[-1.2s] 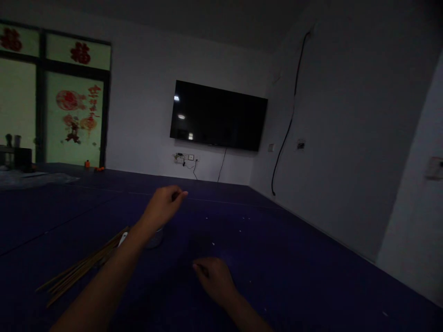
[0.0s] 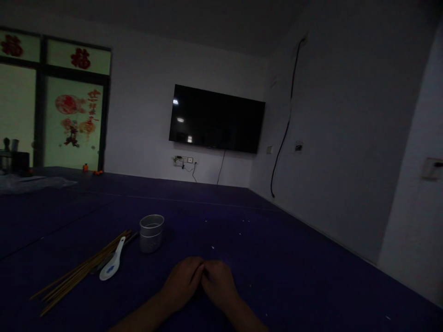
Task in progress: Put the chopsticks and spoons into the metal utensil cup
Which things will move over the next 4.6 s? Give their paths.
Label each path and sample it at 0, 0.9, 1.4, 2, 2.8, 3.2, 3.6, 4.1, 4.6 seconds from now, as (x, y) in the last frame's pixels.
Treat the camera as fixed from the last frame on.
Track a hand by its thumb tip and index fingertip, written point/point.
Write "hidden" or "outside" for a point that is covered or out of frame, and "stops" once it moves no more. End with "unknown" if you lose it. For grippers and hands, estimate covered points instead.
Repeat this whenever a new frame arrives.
left hand: (203, 266)/(208, 271) (203, 267)/(206, 276) (202, 268)/(205, 275) (133, 235)/(132, 232) (116, 244)/(114, 248) (122, 243)/(117, 247) (114, 246)/(113, 253) (116, 245)/(115, 250) unknown
right hand: (203, 271)/(199, 279) (201, 271)/(199, 279) (202, 272)/(199, 280) (198, 263)/(199, 278) stops

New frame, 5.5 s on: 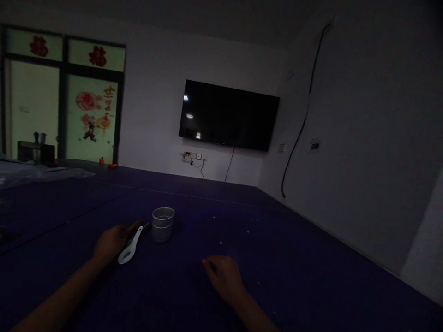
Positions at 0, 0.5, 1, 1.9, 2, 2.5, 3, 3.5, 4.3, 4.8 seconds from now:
right hand: (205, 260)/(207, 275) (205, 260)/(207, 275) (202, 263)/(205, 277) (201, 264)/(205, 278) stops

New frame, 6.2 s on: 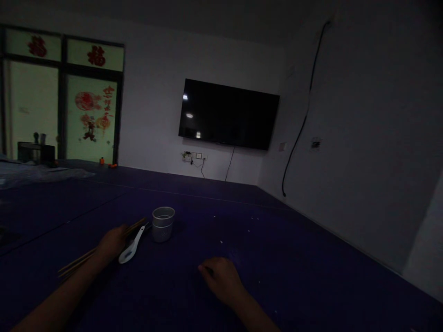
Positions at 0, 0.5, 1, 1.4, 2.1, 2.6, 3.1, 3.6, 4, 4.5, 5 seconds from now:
bundle of wooden chopsticks: (107, 245) (105, 242) (104, 239) (108, 228) (193, 267) (196, 266) (197, 269) (195, 269) stops
left hand: (127, 236)/(130, 235) (122, 233)/(127, 229) (121, 232)/(128, 224) (123, 218)/(128, 206) (205, 242)/(202, 244) (202, 251)/(206, 241) (199, 255)/(209, 241) (197, 253)/(207, 248) (196, 253)/(203, 242) (197, 258)/(205, 253) unknown
right hand: (201, 267)/(203, 280) (201, 267)/(203, 280) (201, 267)/(203, 280) (200, 267)/(203, 280) (203, 256)/(199, 247) (199, 267)/(195, 256) unknown

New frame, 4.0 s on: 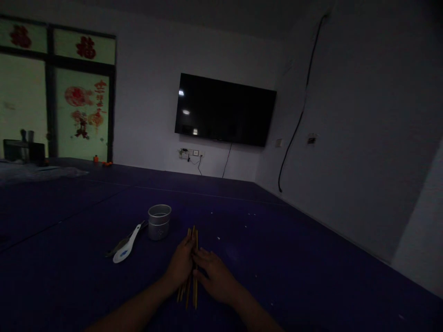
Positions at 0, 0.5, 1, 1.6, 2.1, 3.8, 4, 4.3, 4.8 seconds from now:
left hand: (193, 250)/(200, 239) (194, 255)/(202, 249) unknown

